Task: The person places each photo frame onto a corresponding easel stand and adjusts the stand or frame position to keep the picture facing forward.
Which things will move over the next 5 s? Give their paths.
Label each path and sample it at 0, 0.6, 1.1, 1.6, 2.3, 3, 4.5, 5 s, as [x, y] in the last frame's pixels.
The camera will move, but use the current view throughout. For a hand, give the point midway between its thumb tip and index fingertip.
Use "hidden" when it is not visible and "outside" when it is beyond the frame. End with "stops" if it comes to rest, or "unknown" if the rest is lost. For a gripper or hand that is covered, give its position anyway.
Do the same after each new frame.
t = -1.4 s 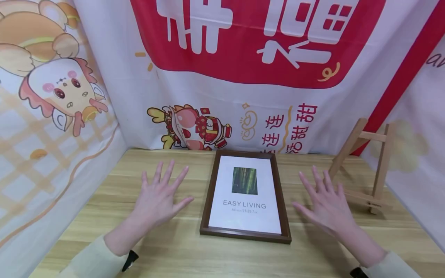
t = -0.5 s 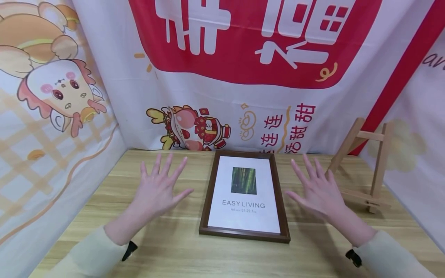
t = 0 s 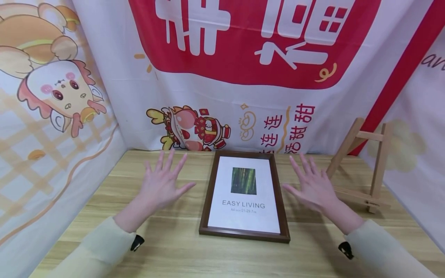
brown wooden photo frame: [245, 194] [245, 194] [245, 194] [244, 194] [245, 194] [248, 187] [277, 148] [309, 145]
left hand: [188, 168] [197, 175] [205, 182] [209, 187] [209, 187] [211, 183] [231, 159] [258, 154]
right hand: [282, 169] [278, 178] [276, 187] [274, 191] [272, 191] [276, 186] [312, 159] [344, 160]

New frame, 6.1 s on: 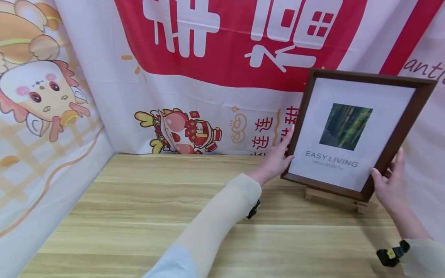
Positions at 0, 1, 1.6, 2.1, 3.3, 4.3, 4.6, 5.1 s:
brown wooden photo frame: [349, 137] [366, 140] [371, 142] [366, 142] [363, 141] [356, 141] [343, 140] [322, 138]
small light wooden easel: [337, 198] [337, 198] [337, 198] [337, 198] [337, 198] [336, 197] [326, 197] [307, 194]
left hand: [290, 141] [304, 145] [311, 147] [310, 147] [304, 170] [296, 172] [288, 172] [270, 172]
right hand: [380, 157] [397, 160] [404, 160] [398, 159] [386, 176] [369, 188] [358, 187] [338, 185]

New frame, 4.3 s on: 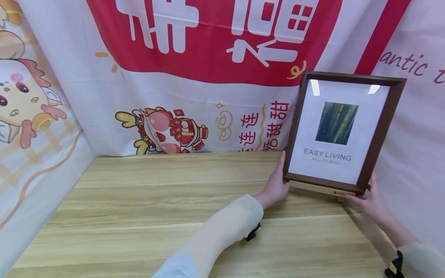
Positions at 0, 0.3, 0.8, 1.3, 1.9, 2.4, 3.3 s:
brown wooden photo frame: [338, 134] [326, 133] [306, 132] [288, 132] [261, 131] [244, 130] [227, 129]
small light wooden easel: [321, 189] [311, 190] [293, 188] [277, 189] [254, 188] [240, 188] [225, 188]
left hand: [282, 167] [274, 167] [256, 168] [240, 169] [217, 170] [202, 171] [188, 173]
right hand: [351, 179] [341, 178] [322, 177] [306, 177] [282, 174] [268, 173] [254, 172]

